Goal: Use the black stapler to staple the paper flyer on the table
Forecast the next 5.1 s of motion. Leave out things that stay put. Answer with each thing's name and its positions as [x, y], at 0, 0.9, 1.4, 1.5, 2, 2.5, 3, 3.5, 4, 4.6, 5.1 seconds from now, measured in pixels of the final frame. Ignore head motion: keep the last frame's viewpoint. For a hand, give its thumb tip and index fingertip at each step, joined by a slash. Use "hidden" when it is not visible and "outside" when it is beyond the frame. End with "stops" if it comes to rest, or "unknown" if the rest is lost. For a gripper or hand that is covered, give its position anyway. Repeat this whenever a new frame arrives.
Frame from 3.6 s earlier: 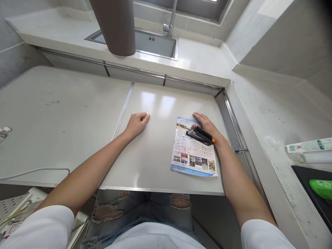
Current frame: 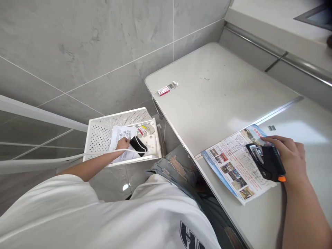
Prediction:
black stapler: [266, 163] [266, 163] [266, 163] [266, 163] [266, 163] [266, 163] [271, 158] [263, 154] [268, 162] [264, 157] [293, 194]
printed paper flyer: [242, 163] [242, 163] [242, 163] [242, 163] [242, 163] [242, 163] [242, 163] [245, 161] [245, 167] [245, 165] [267, 201]
left hand: [131, 141]/[130, 143] [131, 154]/[125, 162] [131, 153]/[126, 162] [131, 152]/[126, 161] [130, 152]/[126, 159] [134, 162]/[134, 165] [217, 164]/[213, 167] [222, 149]/[228, 146] [223, 149]/[233, 144] [224, 154]/[236, 150] [233, 159]/[242, 160]
right hand: [268, 146]/[260, 136] [265, 145]/[259, 135] [265, 144]/[259, 138] [266, 145]/[260, 138] [267, 146]/[261, 141] [271, 142]/[263, 138] [288, 175]/[289, 170] [266, 175]/[281, 167] [323, 202]/[303, 196] [267, 174]/[283, 167] [299, 218]/[319, 214]

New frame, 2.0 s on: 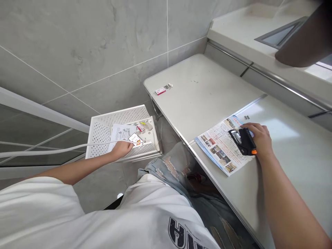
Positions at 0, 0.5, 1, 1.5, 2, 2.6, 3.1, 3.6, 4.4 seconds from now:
black stapler: [243, 141] [243, 141] [247, 138] [242, 137] [245, 141] [243, 140] [266, 166] [266, 169] [267, 172]
printed paper flyer: [226, 145] [226, 145] [226, 145] [229, 142] [228, 145] [228, 145] [244, 170] stops
left hand: [132, 143]/[128, 150] [137, 150]/[136, 154] [207, 141]/[204, 146] [211, 135]/[215, 132] [212, 134]/[219, 130] [212, 138]/[222, 135] [219, 141]/[226, 142] [238, 157]/[248, 152] [239, 158]/[248, 156]
right hand: [245, 131]/[241, 128] [247, 127]/[241, 125] [257, 146]/[258, 144] [244, 151]/[254, 143] [279, 161]/[269, 161] [245, 151]/[256, 144] [269, 181]/[281, 175] [277, 187]/[289, 180] [323, 206]/[291, 194]

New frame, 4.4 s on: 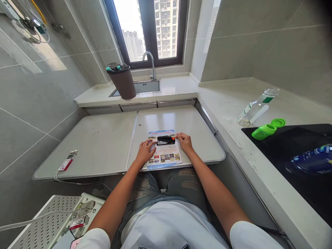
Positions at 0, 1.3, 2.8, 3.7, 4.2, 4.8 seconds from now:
small strip of staples: hidden hidden hidden hidden [186, 124] [179, 122]
left hand: [155, 148]/[156, 142] [143, 141]/[143, 137] [143, 145]/[143, 141] [142, 143]/[142, 150] stops
right hand: [177, 134]/[174, 139] [163, 141]/[160, 138] [162, 144]/[164, 139] [152, 150]/[148, 150] [184, 122]/[185, 124] [175, 122]/[175, 121]

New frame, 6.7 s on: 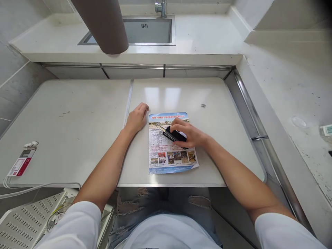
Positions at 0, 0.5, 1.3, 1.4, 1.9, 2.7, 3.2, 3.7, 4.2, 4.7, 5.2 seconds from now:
black stapler: [175, 136] [176, 130] [174, 124] [174, 124] [176, 125] [182, 125] [176, 130] [197, 107] [198, 116] [197, 112] [195, 115]
printed paper flyer: [172, 143] [172, 143] [172, 143] [172, 143] [172, 143] [172, 143] [172, 143] [173, 135] [173, 133] [170, 136] [168, 138]
left hand: [146, 111]/[150, 112] [159, 118]/[161, 119] [163, 123]/[164, 121] [163, 124]/[164, 122] [163, 126]/[164, 123] [167, 129]/[165, 124] [169, 132]/[167, 127] [164, 124]/[165, 115] [159, 121]/[162, 113] [160, 125]/[165, 117] [161, 126]/[166, 119]
right hand: [174, 144]/[171, 134] [176, 136]/[170, 123] [175, 130]/[167, 122] [175, 130]/[167, 122] [175, 130]/[169, 121] [183, 128]/[180, 120] [174, 137]/[172, 126] [194, 108]/[195, 101] [193, 117]/[189, 113] [195, 112]/[192, 107] [191, 117]/[186, 111]

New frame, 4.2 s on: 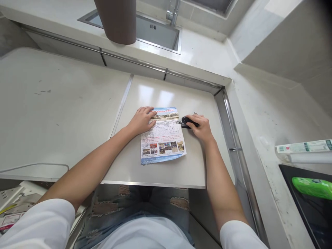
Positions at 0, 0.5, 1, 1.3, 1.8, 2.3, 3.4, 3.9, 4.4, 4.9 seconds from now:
black stapler: [189, 122] [189, 119] [187, 121] [186, 120] [186, 123] [183, 126] [176, 123] [175, 123] [181, 123] [178, 120]
printed paper flyer: [162, 136] [159, 138] [157, 140] [157, 139] [157, 141] [156, 148] stops
left hand: [155, 121]/[158, 113] [154, 124]/[161, 118] [156, 125]/[161, 120] [158, 129]/[165, 125] [158, 130]/[165, 126] [160, 135]/[166, 131] [161, 138]/[170, 130] [161, 137]/[170, 130] [161, 137]/[169, 131] [161, 135]/[170, 128]
right hand: [187, 122]/[184, 118] [189, 118]/[187, 114] [185, 122]/[181, 116] [186, 120]/[181, 113] [180, 127]/[179, 119] [177, 128]/[177, 123] [171, 122]/[170, 119] [170, 122]/[169, 122] [169, 124]/[168, 123] [174, 120]/[173, 117]

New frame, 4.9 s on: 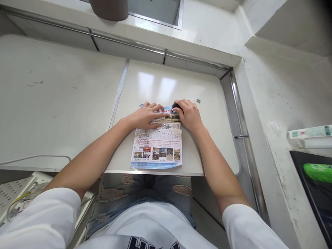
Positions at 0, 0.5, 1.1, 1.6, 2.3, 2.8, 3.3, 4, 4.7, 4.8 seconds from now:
black stapler: [178, 109] [186, 105] [168, 114] [164, 124] [192, 122] [193, 122] [193, 122] [193, 122] [179, 124] [173, 123]
printed paper flyer: [157, 138] [158, 136] [158, 137] [164, 135] [190, 131] [190, 130] [190, 130] [190, 130] [179, 134] [172, 132]
left hand: [160, 125]/[170, 116] [160, 123]/[169, 115] [146, 93]/[143, 103] [141, 95]/[138, 103] [142, 97]/[138, 104] [143, 97]/[138, 103] [142, 97]/[139, 104] [143, 97]/[139, 104] [136, 88]/[127, 97] [135, 84]/[127, 95]
right hand: [174, 108]/[173, 105] [186, 106]/[190, 106] [168, 117]/[170, 113] [166, 127]/[167, 125] [194, 130]/[193, 123] [218, 98]/[219, 108] [217, 101]/[218, 109] [193, 106]/[191, 99] [183, 109]/[177, 96] [179, 110]/[172, 96]

